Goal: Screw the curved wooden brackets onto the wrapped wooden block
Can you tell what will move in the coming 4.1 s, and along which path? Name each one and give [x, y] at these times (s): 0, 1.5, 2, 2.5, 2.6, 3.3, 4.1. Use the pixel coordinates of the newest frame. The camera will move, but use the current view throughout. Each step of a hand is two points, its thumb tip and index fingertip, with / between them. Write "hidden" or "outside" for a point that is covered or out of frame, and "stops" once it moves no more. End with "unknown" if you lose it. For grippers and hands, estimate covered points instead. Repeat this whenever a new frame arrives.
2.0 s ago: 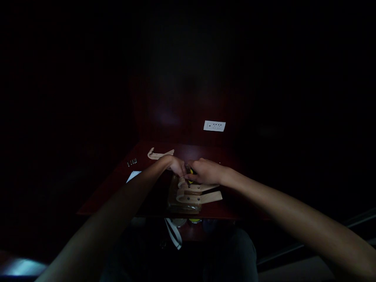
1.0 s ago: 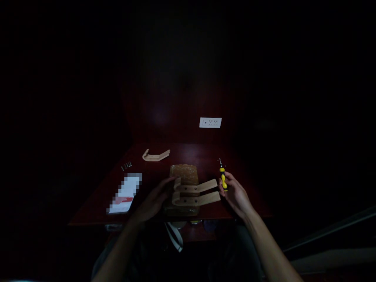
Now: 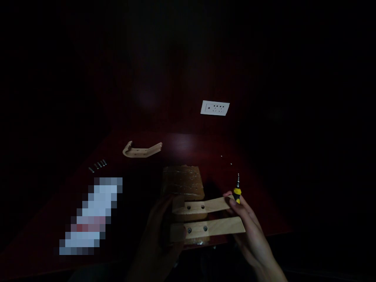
yellow and black screwdriver: [237, 193] [247, 196] [248, 198] [246, 196] [246, 197] [237, 190] [238, 191]
small metal screw: [92, 170] hidden hidden hidden [118, 160] hidden hidden
left hand: [180, 229]/[170, 198] [125, 152]/[129, 146] [98, 166]/[88, 170] [99, 161]/[93, 162] [119, 160]/[116, 160] [197, 202]/[205, 209] [204, 188]/[213, 187]
right hand: [231, 200]/[227, 194] [244, 201]/[235, 199] [242, 203]/[235, 202] [241, 202]/[234, 202] [241, 202]/[234, 202] [231, 198]/[222, 186] [231, 199]/[223, 189]

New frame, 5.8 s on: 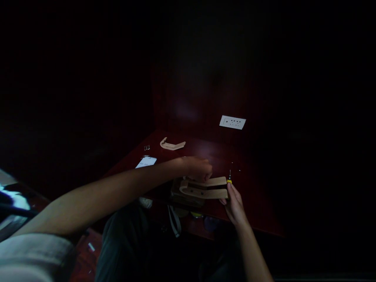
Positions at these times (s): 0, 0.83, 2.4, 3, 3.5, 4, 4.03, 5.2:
yellow and black screwdriver: [230, 181] [229, 182] [228, 181] [228, 181] [228, 182] [235, 184] [237, 183] [218, 165]
left hand: [203, 180]/[204, 183] [205, 180]/[203, 180] [202, 180]/[201, 182] [203, 181]/[203, 181] [203, 182]/[203, 182] [200, 175]/[202, 175] [200, 175]/[202, 176] [202, 185]/[206, 185]
right hand: [227, 185]/[223, 188] [227, 185]/[224, 190] [227, 184]/[222, 188] [229, 183]/[223, 190] [231, 183]/[224, 189] [237, 182]/[228, 178] [238, 181]/[230, 177] [214, 166]/[222, 171]

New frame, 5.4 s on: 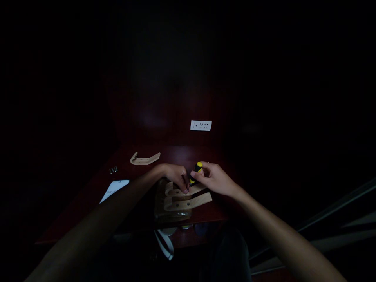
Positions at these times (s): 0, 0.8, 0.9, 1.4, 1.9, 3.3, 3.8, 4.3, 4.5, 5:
yellow and black screwdriver: [196, 173] [194, 174] [194, 174] [190, 176] [190, 177] [190, 179] [191, 175] [190, 178] [190, 177] [193, 176]
right hand: [194, 174]/[200, 178] [192, 178]/[197, 180] [191, 180]/[195, 178] [188, 179]/[192, 178] [186, 179]/[193, 181] [188, 180]/[190, 177] [187, 179]/[191, 176] [185, 177]/[188, 174] [189, 181]/[186, 173] [193, 181]/[190, 176]

